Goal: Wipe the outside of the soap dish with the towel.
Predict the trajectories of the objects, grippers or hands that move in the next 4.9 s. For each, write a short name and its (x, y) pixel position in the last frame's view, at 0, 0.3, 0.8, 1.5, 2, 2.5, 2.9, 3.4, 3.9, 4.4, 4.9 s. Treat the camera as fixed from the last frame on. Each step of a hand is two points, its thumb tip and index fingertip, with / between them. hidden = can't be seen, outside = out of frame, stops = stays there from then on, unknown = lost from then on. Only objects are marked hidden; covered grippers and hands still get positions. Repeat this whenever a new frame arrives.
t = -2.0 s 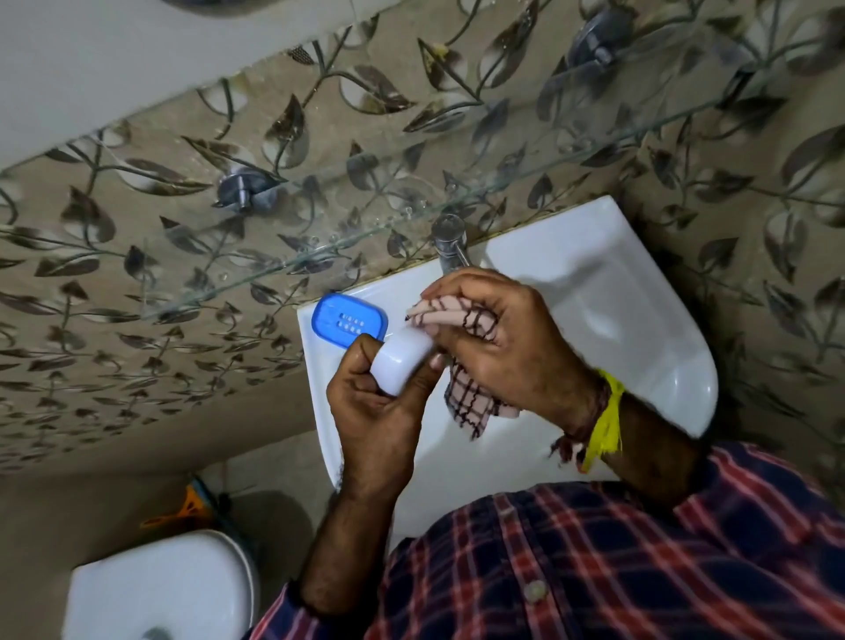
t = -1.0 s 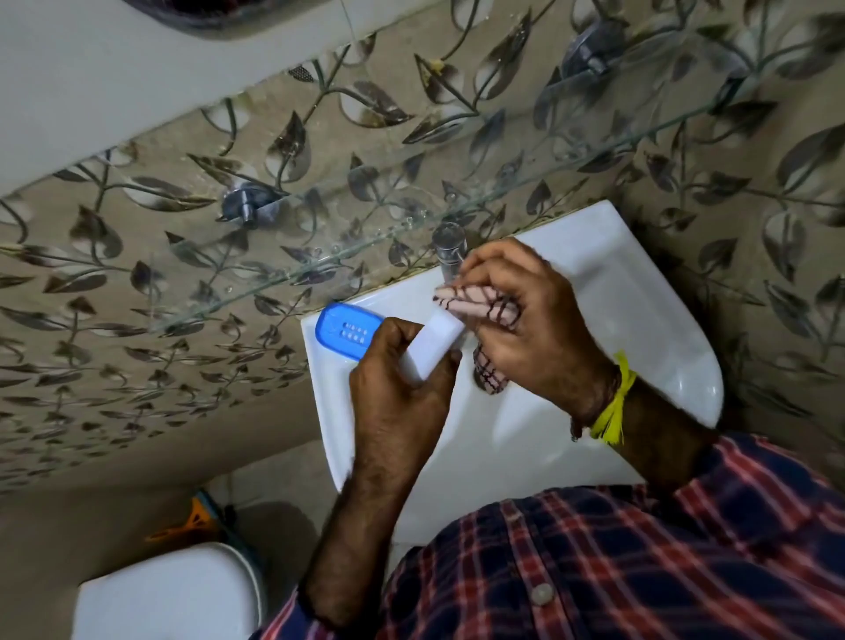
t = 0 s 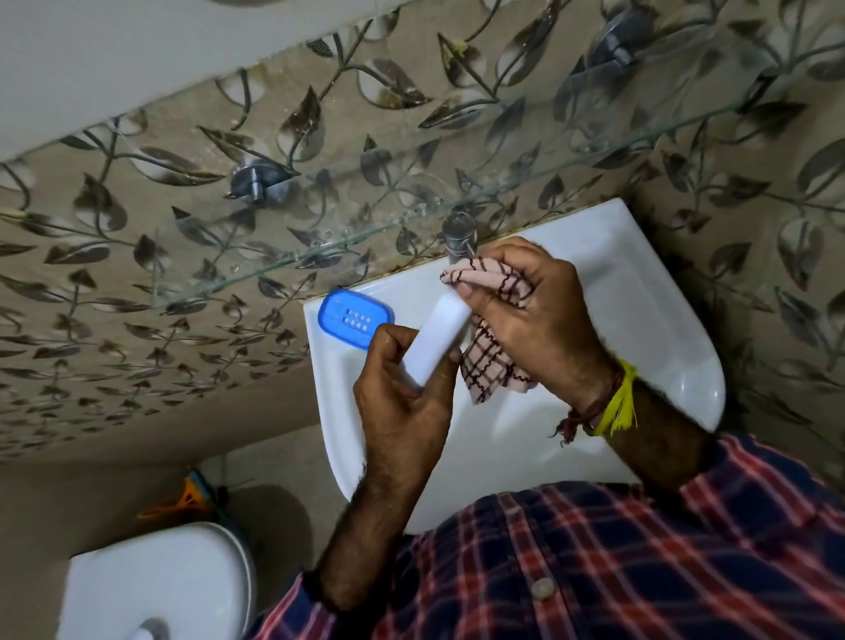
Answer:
white soap dish with floral print: (436, 339) (433, 338) (427, 344) (424, 338) (429, 327) (418, 327) (435, 329) (390, 297) (450, 355) (438, 346) (439, 334)
pink checkered towel: (488, 323) (491, 325) (465, 317) (472, 320) (497, 326) (499, 341) (520, 352) (521, 366) (455, 308) (456, 316) (465, 308)
left hand: (455, 343)/(429, 351) (456, 348)/(427, 348) (463, 332)/(440, 334) (458, 341)/(425, 336) (457, 337)/(421, 313) (429, 332)/(397, 315) (387, 290)/(404, 279) (302, 284)/(386, 249) (396, 290)/(445, 272) (383, 291)/(427, 273) (379, 283)/(423, 273)
right hand: (459, 282)/(462, 272) (461, 278)/(460, 264) (435, 313)/(434, 298) (443, 297)/(434, 282) (464, 284)/(462, 268) (462, 306)/(464, 288) (474, 321)/(455, 306) (473, 335)/(462, 324) (452, 304)/(425, 280) (453, 317)/(432, 297) (462, 314)/(444, 291)

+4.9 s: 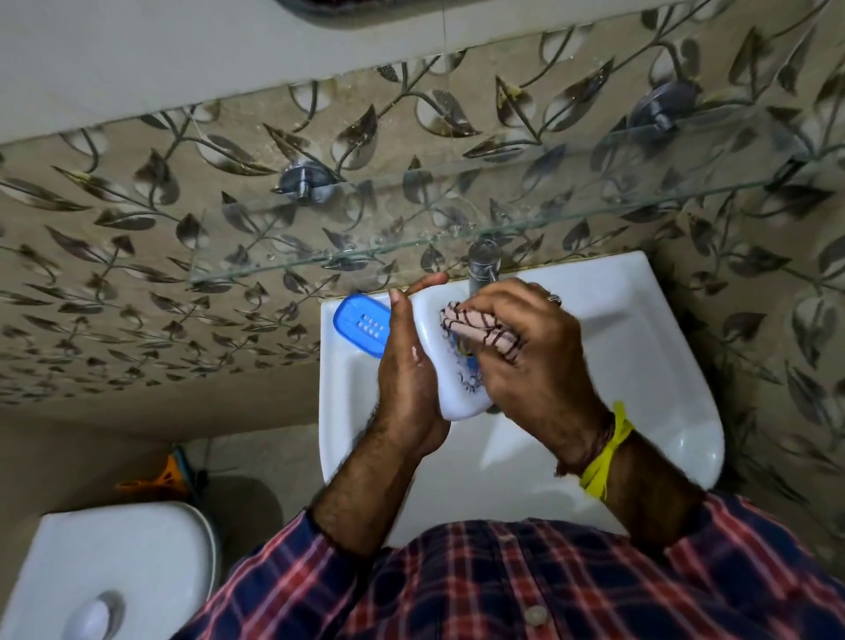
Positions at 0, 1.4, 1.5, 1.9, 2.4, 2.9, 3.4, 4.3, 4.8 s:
white soap dish with floral print: (452, 351) (441, 310) (438, 307) (440, 315) (443, 336) (449, 348) (449, 358) (446, 356) (444, 347)
pink checkered towel: (482, 330) (498, 370) (498, 372) (501, 345) (492, 339) (490, 326) (480, 330) (500, 333) (508, 357)
left hand: (404, 293)/(445, 291) (385, 259)/(441, 245) (379, 255)/(434, 240) (379, 260)/(435, 252) (389, 279)/(440, 273) (388, 293)/(457, 286) (403, 299)/(452, 297) (398, 295)/(440, 291) (394, 288)/(449, 286)
right hand: (478, 335)/(464, 311) (489, 356)/(479, 339) (490, 364)/(479, 345) (486, 335)/(485, 324) (484, 340)/(476, 316) (487, 331)/(473, 305) (481, 333)/(461, 299) (487, 333)/(478, 309) (490, 344)/(481, 328)

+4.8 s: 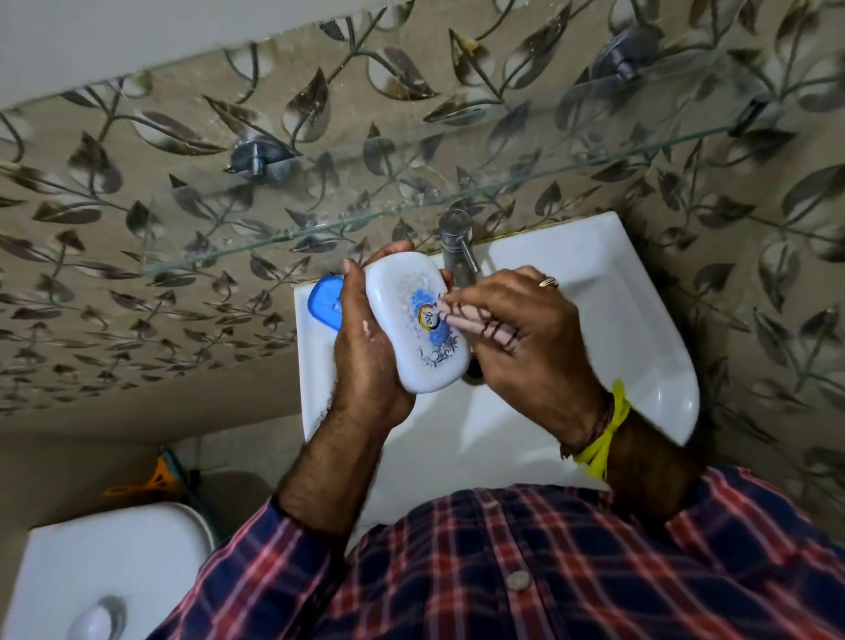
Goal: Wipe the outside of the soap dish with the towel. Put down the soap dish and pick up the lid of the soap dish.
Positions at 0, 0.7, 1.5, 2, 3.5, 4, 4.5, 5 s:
white soap dish with floral print: (417, 321) (394, 303) (416, 328) (423, 355) (436, 371) (418, 383) (416, 326) (415, 290)
pink checkered towel: (482, 325) (482, 355) (469, 339) (468, 306) (464, 340) (546, 366) (542, 399) (539, 364)
left hand: (360, 264)/(419, 259) (327, 259)/(389, 242) (359, 268)/(415, 257) (369, 290)/(418, 282) (404, 310)/(440, 299) (398, 336)/(430, 336) (452, 326)/(394, 313) (443, 311)/(393, 282)
right hand: (463, 313)/(453, 298) (466, 341)/(452, 320) (460, 328)/(441, 304) (458, 302)/(441, 284) (447, 340)/(434, 320) (515, 325)/(517, 307) (511, 357)/(515, 340) (512, 318)/(516, 302)

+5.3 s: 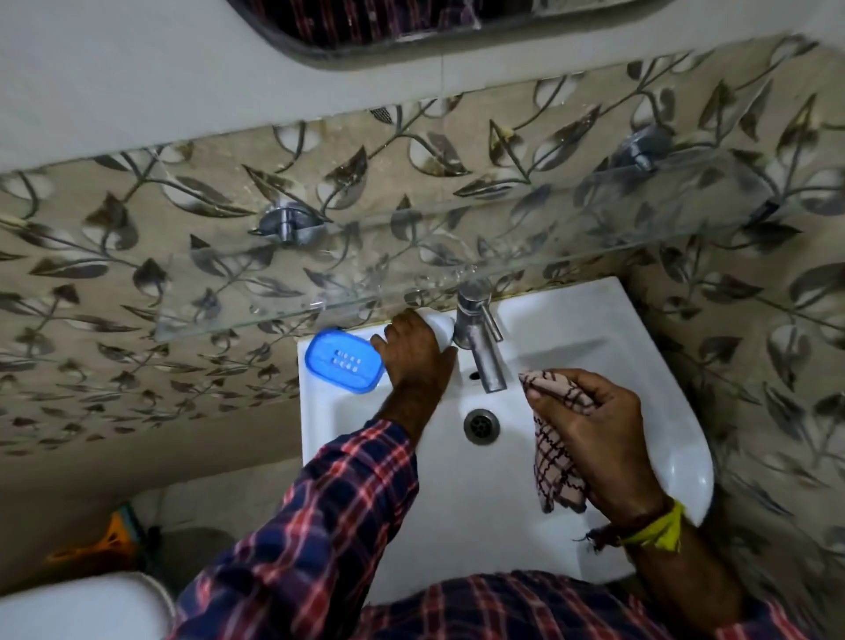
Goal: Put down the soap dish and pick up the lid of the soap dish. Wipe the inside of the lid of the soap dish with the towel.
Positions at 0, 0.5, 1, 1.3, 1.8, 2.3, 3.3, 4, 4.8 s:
white soap dish with floral print: (434, 327) (429, 331) (439, 355) stops
blue slotted soap dish lid: (345, 360) (345, 360) (342, 364) (338, 377) (419, 404) (438, 417) (456, 412) (461, 410) (450, 396)
pink checkered towel: (557, 435) (534, 442) (529, 442) (527, 442) (511, 426) (533, 431) (486, 416) (488, 402) (486, 424)
left hand: (452, 349)/(408, 321) (459, 362)/(416, 305) (323, 376)/(306, 396) (318, 379)/(295, 389) (390, 402)/(376, 386) (405, 390)/(456, 377) (427, 372)/(476, 349) (426, 369)/(474, 346) (414, 357)/(450, 337)
right hand: (529, 391)/(534, 376) (501, 399)/(503, 384) (493, 400)/(497, 386) (494, 401)/(495, 387) (471, 393)/(470, 374) (492, 395)/(490, 375) (486, 410)/(462, 393) (482, 403)/(464, 388) (469, 427)/(462, 417)

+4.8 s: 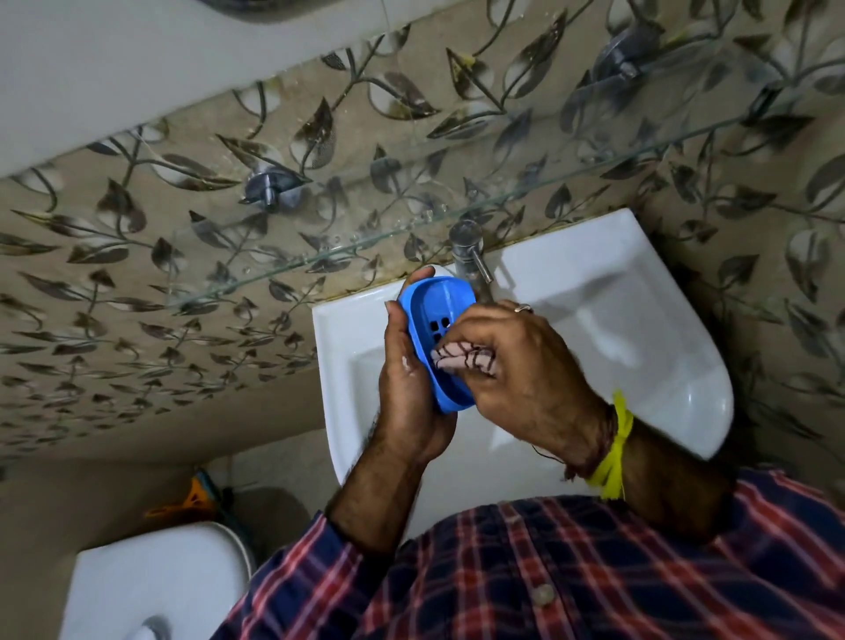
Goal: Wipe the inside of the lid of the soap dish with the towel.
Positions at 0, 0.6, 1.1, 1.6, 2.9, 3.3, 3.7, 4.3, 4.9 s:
blue slotted soap dish lid: (441, 339) (436, 325) (429, 322) (427, 317) (454, 340) (446, 347) (450, 350) (442, 338) (434, 323)
pink checkered towel: (465, 358) (467, 362) (469, 375) (456, 350) (472, 290) (455, 316) (470, 313) (474, 336) (471, 347)
left hand: (395, 301)/(435, 282) (388, 287)/(429, 265) (378, 279)/(424, 254) (371, 277)/(420, 252) (402, 295)/(445, 276) (405, 298)/(449, 276) (403, 301)/(443, 278) (404, 290)/(441, 268) (396, 275)/(433, 252)
right hand: (448, 361)/(441, 353) (445, 366)/(439, 359) (455, 374)/(440, 372) (455, 354)/(438, 341) (470, 294)/(461, 285) (462, 307)/(445, 295) (472, 314)/(468, 305) (463, 331)/(466, 332) (463, 347)/(462, 345)

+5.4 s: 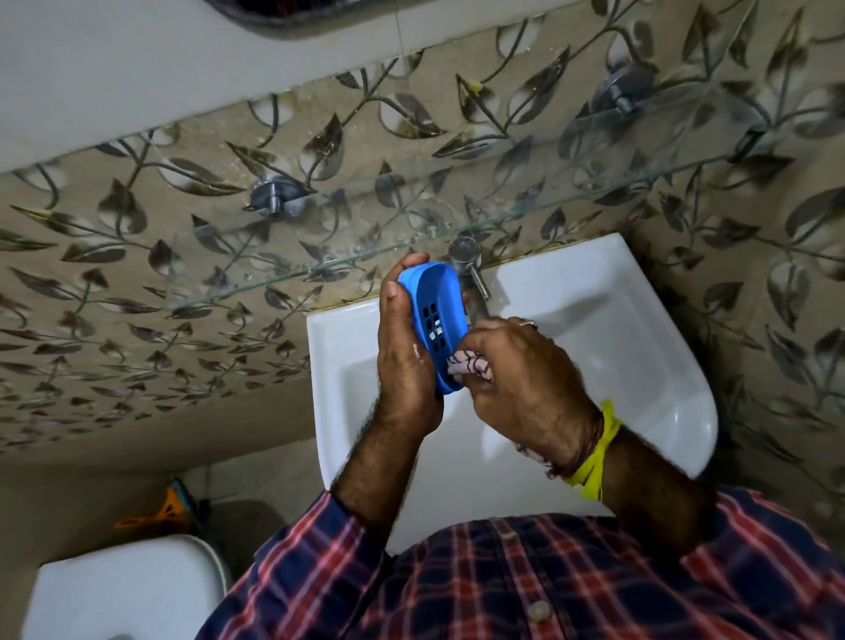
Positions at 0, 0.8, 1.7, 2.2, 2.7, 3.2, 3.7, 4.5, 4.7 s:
blue slotted soap dish lid: (437, 325) (445, 339) (451, 353) (451, 351) (450, 345) (451, 350) (448, 323) (443, 340) (441, 349)
pink checkered towel: (470, 367) (491, 362) (500, 373) (505, 372) (503, 389) (516, 416) (520, 385) (508, 393) (507, 387)
left hand: (398, 280)/(432, 261) (427, 294)/(458, 273) (424, 291)/(462, 282) (427, 290)/(463, 281) (422, 287)/(459, 284) (426, 280)/(464, 294) (476, 316)/(465, 280) (423, 295)/(467, 300) (406, 295)/(470, 305)
right hand: (453, 366)/(456, 366) (457, 309)/(444, 300) (458, 333)/(446, 320) (459, 336)/(445, 325) (451, 361)/(441, 344) (453, 398)/(454, 385) (460, 336)/(450, 330) (450, 352)/(436, 339) (449, 359)/(437, 339)

